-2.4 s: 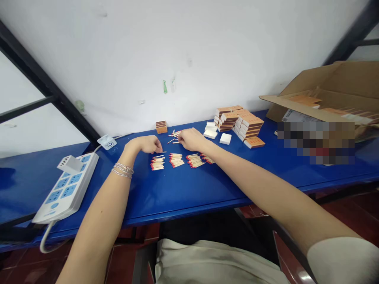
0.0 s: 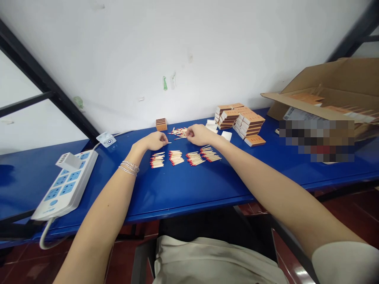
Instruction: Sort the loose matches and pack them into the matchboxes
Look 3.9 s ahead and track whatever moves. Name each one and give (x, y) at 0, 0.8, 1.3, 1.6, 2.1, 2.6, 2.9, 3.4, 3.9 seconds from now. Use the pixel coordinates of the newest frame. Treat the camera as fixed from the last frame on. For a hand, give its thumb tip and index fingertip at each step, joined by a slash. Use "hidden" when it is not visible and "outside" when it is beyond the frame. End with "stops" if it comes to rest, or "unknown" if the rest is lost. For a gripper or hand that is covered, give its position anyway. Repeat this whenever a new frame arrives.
red-tipped match: (168, 143) (161, 151) (162, 152) (162, 152) hidden hidden hidden hidden hidden
red-tipped match: (186, 136) (175, 148) (175, 151) (175, 151) hidden hidden hidden hidden hidden
red-tipped match: hidden hidden hidden hidden (178, 138) (186, 144) (192, 152) (192, 152) hidden
red-tipped match: hidden hidden hidden hidden (188, 136) (197, 142) (203, 147) (205, 146) hidden
left hand: (166, 144)/(168, 144) (160, 151)/(162, 151) (161, 148)/(163, 151) (169, 137)/(173, 136) (177, 139)/(180, 138) (180, 146)/(185, 146) (188, 151)/(193, 153) (179, 139)/(180, 135) (180, 139)/(181, 138)
right hand: (189, 138)/(186, 139) (178, 147)/(175, 148) (185, 141)/(179, 142) (192, 136)/(186, 136) (192, 137)/(189, 138) (203, 140)/(199, 141) (209, 143)/(204, 146) (194, 136)/(193, 137) (198, 135)/(193, 134)

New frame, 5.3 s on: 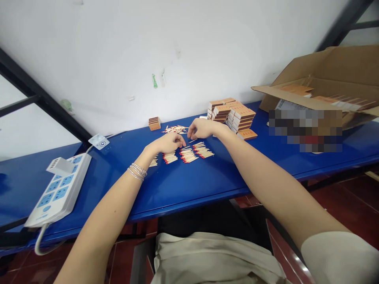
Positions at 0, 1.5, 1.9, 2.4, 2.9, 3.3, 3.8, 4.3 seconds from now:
red-tipped match: hidden hidden hidden hidden (178, 129) (180, 139) (183, 144) (185, 146)
red-tipped match: hidden hidden hidden (183, 130) (188, 125) (190, 137) (194, 142) (196, 143)
left hand: (180, 145)/(186, 148) (152, 151)/(154, 152) (158, 141)/(161, 140) (177, 133)/(178, 131) (176, 131)/(178, 130) (177, 142)/(182, 140) (180, 144)/(184, 144) (184, 145)/(187, 145)
right hand: (194, 139)/(189, 139) (179, 146)/(174, 149) (191, 132)/(186, 131) (187, 133)/(185, 135) (192, 127)/(188, 126) (190, 136)/(188, 136) (195, 141)/(191, 141) (198, 143)/(191, 143)

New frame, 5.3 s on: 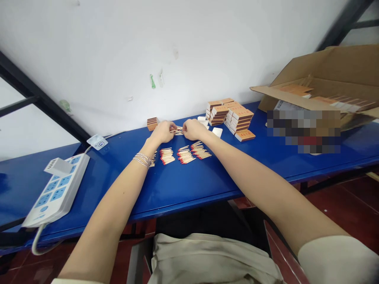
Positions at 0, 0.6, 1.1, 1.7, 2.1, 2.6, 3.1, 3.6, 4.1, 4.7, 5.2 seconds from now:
red-tipped match: hidden (178, 133) (174, 137) (153, 148) (153, 151) hidden hidden hidden hidden hidden hidden
red-tipped match: (181, 129) (185, 124) (186, 128) (168, 146) (167, 149) hidden hidden hidden hidden hidden hidden
red-tipped match: hidden hidden hidden hidden hidden hidden (177, 131) (182, 145) (183, 145) (183, 145) hidden
red-tipped match: hidden hidden hidden hidden hidden hidden (184, 133) (194, 139) (195, 141) (195, 141) hidden
red-tipped match: hidden hidden hidden hidden hidden hidden hidden hidden hidden (171, 127) (160, 127)
left hand: (174, 133)/(176, 130) (176, 136)/(178, 137) (171, 137)/(174, 138) (149, 147)/(153, 149) (149, 144)/(154, 146) (171, 134)/(175, 133) (173, 133)/(176, 133) (177, 144)/(181, 145) (169, 134)/(171, 132) (168, 131)/(169, 130) (157, 126)/(157, 123)
right hand: (185, 132)/(184, 133) (192, 127)/(190, 127) (190, 128)/(188, 129) (172, 142)/(166, 145) (183, 133)/(176, 133) (184, 132)/(181, 134) (190, 134)/(188, 131) (197, 136)/(191, 137) (193, 133)/(188, 134) (190, 132)/(190, 129) (190, 131)/(191, 128)

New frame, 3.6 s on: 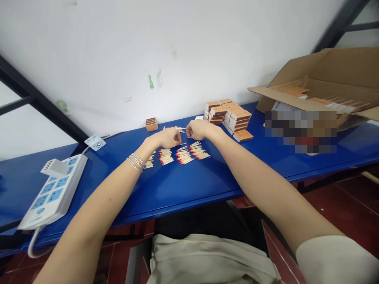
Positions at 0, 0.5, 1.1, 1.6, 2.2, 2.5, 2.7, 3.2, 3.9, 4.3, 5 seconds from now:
red-tipped match: hidden hidden (169, 127) (159, 127) (159, 124) (154, 147) (154, 148) (153, 153) (152, 151) hidden hidden
red-tipped match: hidden hidden (184, 129) (184, 129) (181, 130) (165, 146) (164, 148) (166, 149) (165, 149) hidden hidden
red-tipped match: hidden hidden hidden hidden hidden hidden hidden hidden hidden (165, 130) (182, 147)
red-tipped match: hidden hidden hidden hidden hidden hidden hidden hidden (171, 139) (186, 137) (193, 143)
left hand: (175, 144)/(180, 146) (168, 135)/(169, 133) (167, 131)/(167, 131) (155, 126)/(155, 123) (156, 128)/(158, 125) (150, 145)/(151, 144) (155, 146)/(154, 146) (153, 150)/(155, 151) (161, 132)/(163, 129) (162, 130)/(164, 131) (177, 144)/(181, 146)
right hand: (195, 137)/(189, 138) (191, 134)/(187, 135) (188, 132)/(188, 130) (189, 131)/(189, 128) (184, 133)/(184, 133) (173, 144)/(171, 146) (173, 146)/(170, 149) (172, 147)/(165, 150) (174, 137)/(172, 138) (190, 137)/(187, 138) (195, 141)/(187, 143)

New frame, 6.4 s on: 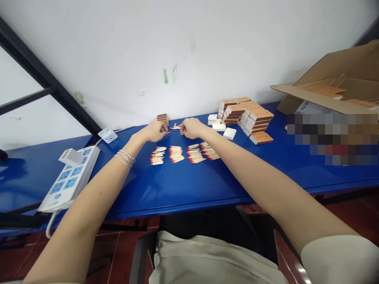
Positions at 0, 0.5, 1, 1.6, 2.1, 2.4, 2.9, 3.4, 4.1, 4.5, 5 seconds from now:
red-tipped match: (167, 133) (162, 137) (162, 148) (162, 147) hidden hidden hidden hidden hidden hidden hidden
red-tipped match: (181, 131) (178, 134) (175, 145) (176, 147) hidden hidden hidden hidden hidden hidden hidden
red-tipped match: hidden hidden hidden hidden hidden (184, 129) (180, 128) (188, 139) (193, 144) hidden hidden
red-tipped match: hidden hidden hidden hidden hidden (188, 131) (186, 134) (199, 138) (205, 141) hidden hidden
left hand: (165, 134)/(167, 134) (163, 138)/(163, 137) (162, 146)/(165, 145) (168, 136)/(171, 135) (181, 129)/(183, 129) (182, 130)/(183, 132) (177, 131)/(181, 128) (183, 138)/(188, 140) (186, 136)/(190, 137) (176, 130)/(178, 128) (179, 129)/(179, 129)
right hand: (185, 134)/(182, 135) (178, 131)/(175, 132) (180, 144)/(177, 145) (199, 126)/(195, 126) (195, 127)/(192, 127) (193, 131)/(187, 131) (191, 134)/(190, 134) (206, 137)/(200, 137) (208, 135)/(202, 136) (196, 129)/(194, 127) (199, 131)/(196, 126)

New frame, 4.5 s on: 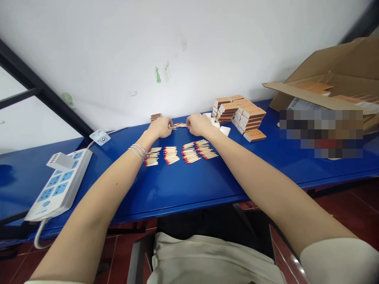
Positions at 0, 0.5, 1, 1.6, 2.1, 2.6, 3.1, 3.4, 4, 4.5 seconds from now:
red-tipped match: hidden (175, 127) (176, 128) (159, 142) (158, 149) (158, 147) (156, 149) hidden hidden hidden
red-tipped match: hidden (189, 126) (189, 125) (182, 122) (170, 138) (170, 145) (171, 147) hidden hidden hidden
red-tipped match: hidden hidden (175, 134) (175, 134) (175, 134) (175, 134) (175, 134) (175, 134) (188, 142) (189, 144)
red-tipped match: hidden hidden hidden (187, 132) hidden hidden hidden (188, 131) (194, 139) (198, 141)
left hand: (170, 130)/(172, 128) (173, 129)/(174, 129) (175, 130)/(175, 129) (161, 140)/(161, 139) (160, 146)/(161, 146) (160, 142)/(160, 148) (161, 138)/(161, 142) (173, 135)/(173, 134) (183, 141)/(187, 143) (174, 130)/(175, 127)
right hand: (191, 128)/(189, 127) (194, 130)/(191, 126) (195, 129)/(191, 128) (183, 126)/(180, 122) (172, 140)/(170, 139) (171, 144)/(171, 144) (182, 133)/(178, 133) (190, 130)/(188, 129) (201, 136)/(195, 138) (188, 130)/(186, 128)

